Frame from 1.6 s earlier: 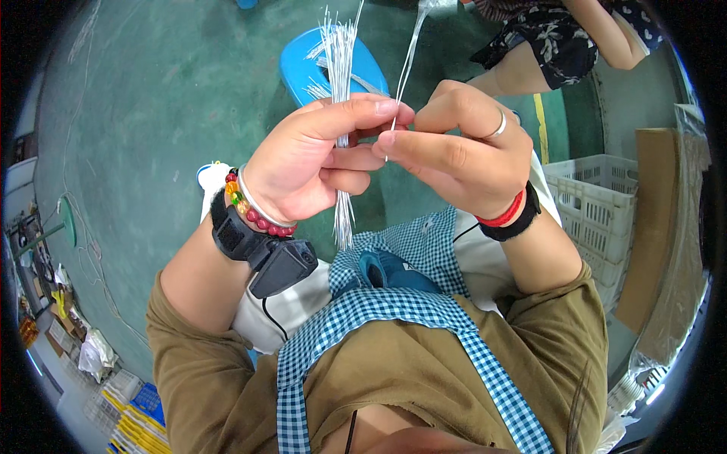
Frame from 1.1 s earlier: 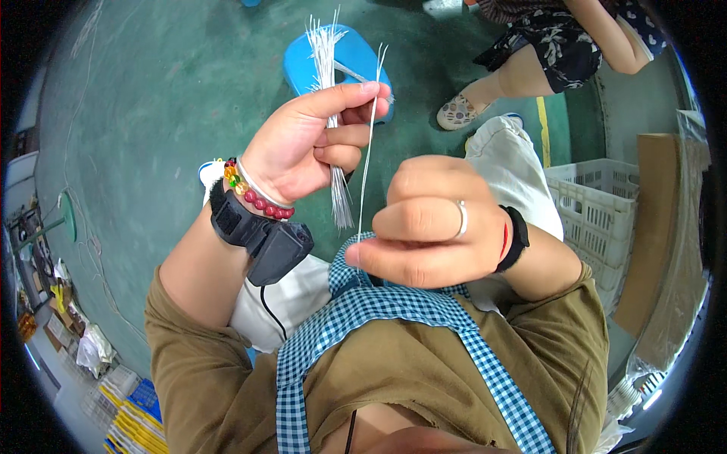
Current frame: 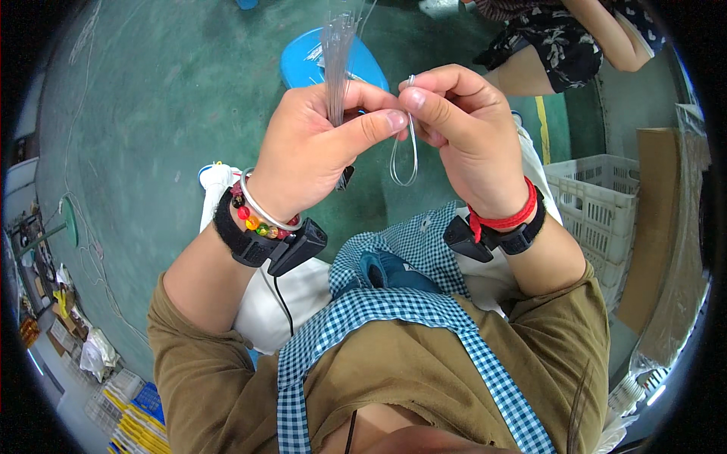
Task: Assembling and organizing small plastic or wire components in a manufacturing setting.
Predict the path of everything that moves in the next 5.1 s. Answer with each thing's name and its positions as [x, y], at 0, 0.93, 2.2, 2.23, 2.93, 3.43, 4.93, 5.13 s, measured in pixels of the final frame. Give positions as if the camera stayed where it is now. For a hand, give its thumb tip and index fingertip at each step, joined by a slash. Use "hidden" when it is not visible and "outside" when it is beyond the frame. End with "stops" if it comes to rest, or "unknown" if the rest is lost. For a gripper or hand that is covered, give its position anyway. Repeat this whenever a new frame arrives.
bundle of thin silver wires: [336, 109] [336, 110] [342, 78] [344, 77] [341, 74] [332, 73] [343, 63] [337, 87]
thin silver wire piece: [406, 131] [405, 132] [403, 67] [402, 66] [401, 61] [392, 57] [403, 47] [407, 51]
left hand: [397, 118]/[402, 116] [399, 119]/[404, 115] [386, 97]/[377, 89] [386, 97]/[377, 88] [381, 82]/[377, 83] [367, 79]/[363, 82] [363, 63]/[363, 80] [365, 73]/[379, 93]
right hand: [410, 93]/[407, 90] [408, 97]/[405, 89] [431, 33]/[424, 41] [431, 34]/[424, 43] [438, 29]/[431, 37] [433, 28]/[424, 38] [442, 23]/[441, 32] [451, 24]/[448, 31]

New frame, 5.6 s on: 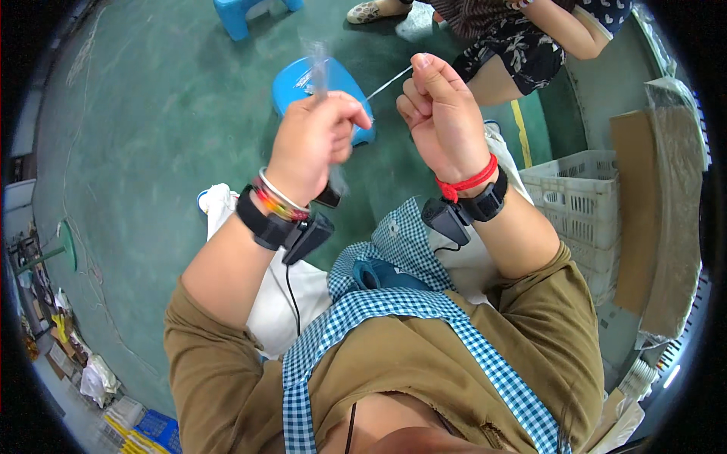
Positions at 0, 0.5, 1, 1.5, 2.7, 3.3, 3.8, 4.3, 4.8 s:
bundle of thin silver wires: [323, 108] [333, 113] [335, 113] [326, 116] [316, 94] [358, 98] [335, 101] [322, 94] [348, 107]
left hand: [352, 103]/[356, 119] [358, 109]/[363, 118] [358, 103]/[359, 108] [360, 113]/[352, 116] [351, 101]/[351, 98] [367, 101]/[353, 103] [353, 105]/[347, 109] [341, 102]/[342, 109] [353, 109]/[349, 106]
right hand: [423, 58]/[420, 64] [420, 60]/[417, 66] [420, 61]/[417, 67] [424, 59]/[421, 65] [420, 50]/[416, 53] [440, 53]/[435, 59] [423, 62]/[418, 67] [414, 62]/[412, 65] [422, 64]/[421, 71]

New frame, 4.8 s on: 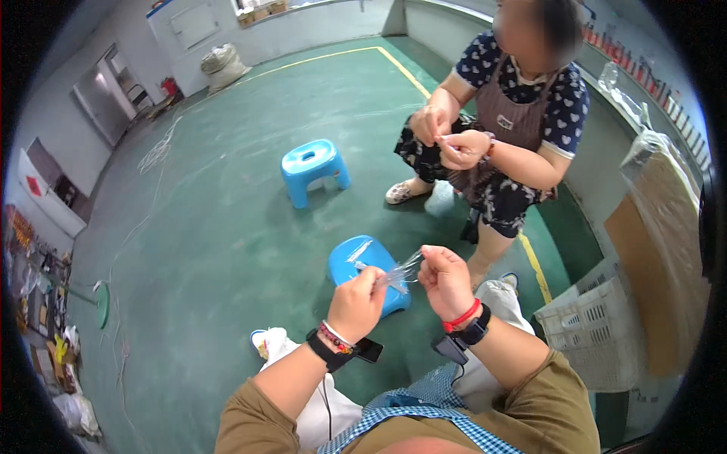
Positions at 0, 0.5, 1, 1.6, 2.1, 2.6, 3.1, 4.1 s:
bundle of thin silver wires: [381, 281] [368, 294] [378, 278] [358, 280] [369, 283] [362, 284] stops
thin silver wire piece: [407, 266] [398, 266] [403, 265] [388, 250] [407, 263] [401, 262] stops
left hand: [384, 283]/[381, 281] [378, 279]/[380, 288] [382, 280]/[383, 282] [369, 266]/[376, 278] [379, 282]/[386, 291] stops
right hand: [426, 249]/[425, 253] [419, 248]/[421, 255] [423, 248]/[421, 252] [461, 313]/[460, 286] [450, 390]/[449, 384] [427, 395]/[463, 409] [444, 433]/[484, 433] [514, 442]/[510, 451]

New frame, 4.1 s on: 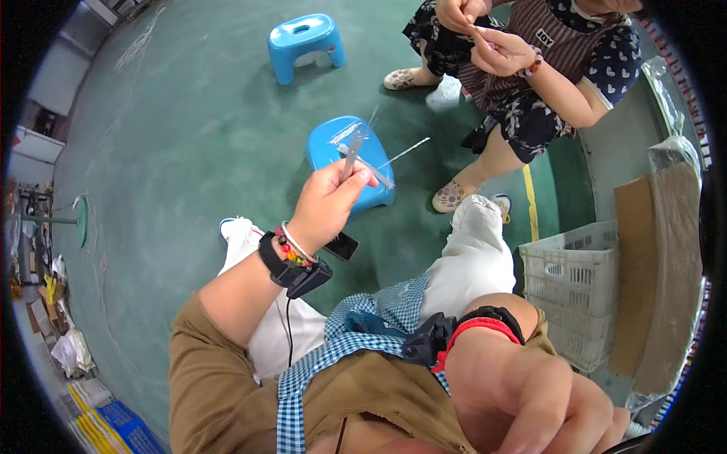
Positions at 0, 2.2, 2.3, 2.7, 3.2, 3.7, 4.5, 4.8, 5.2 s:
bundle of thin silver wires: [348, 168] hidden hidden [346, 165] [349, 162] [354, 158] [353, 171] [301, 238] [325, 299]
thin silver wire piece: [402, 153] hidden hidden [400, 149] [400, 147] [409, 141] [394, 161] [398, 185] [463, 284]
right hand: outside [576, 445]/[565, 440] [574, 446]/[565, 438] [554, 448]/[551, 431] [571, 416]/[571, 403] unknown

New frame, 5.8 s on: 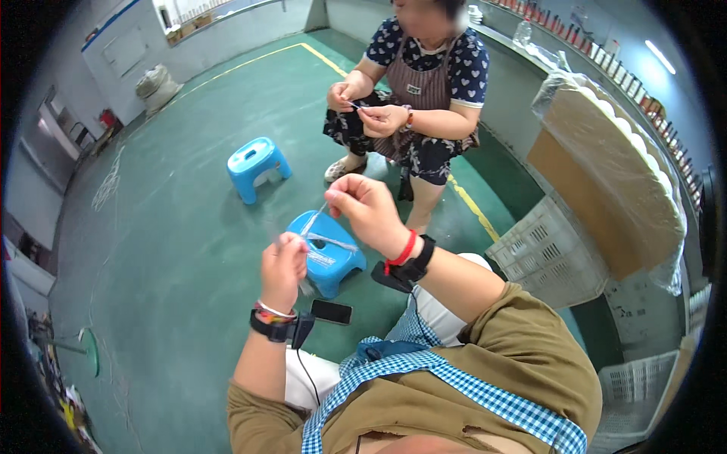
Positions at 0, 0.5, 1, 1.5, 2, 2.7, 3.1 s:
bundle of thin silver wires: [286, 252] [239, 255] [238, 238] [282, 209] [298, 217] [289, 220] [291, 190]
thin silver wire piece: [314, 219] [288, 236] [321, 255] hidden hidden hidden hidden
left hand: [295, 240]/[302, 250] [236, 235]/[244, 243] [244, 223]/[250, 231] [282, 201]/[297, 208] [298, 204]/[311, 211] [293, 205]/[305, 212] [288, 190]/[301, 198]
right hand: [329, 195]/[331, 199] [306, 243]/[309, 240] [331, 259]/[339, 257] [297, 226]/[288, 226] [308, 300]/[274, 262] [243, 328]/[253, 310] [229, 292]/[226, 273]

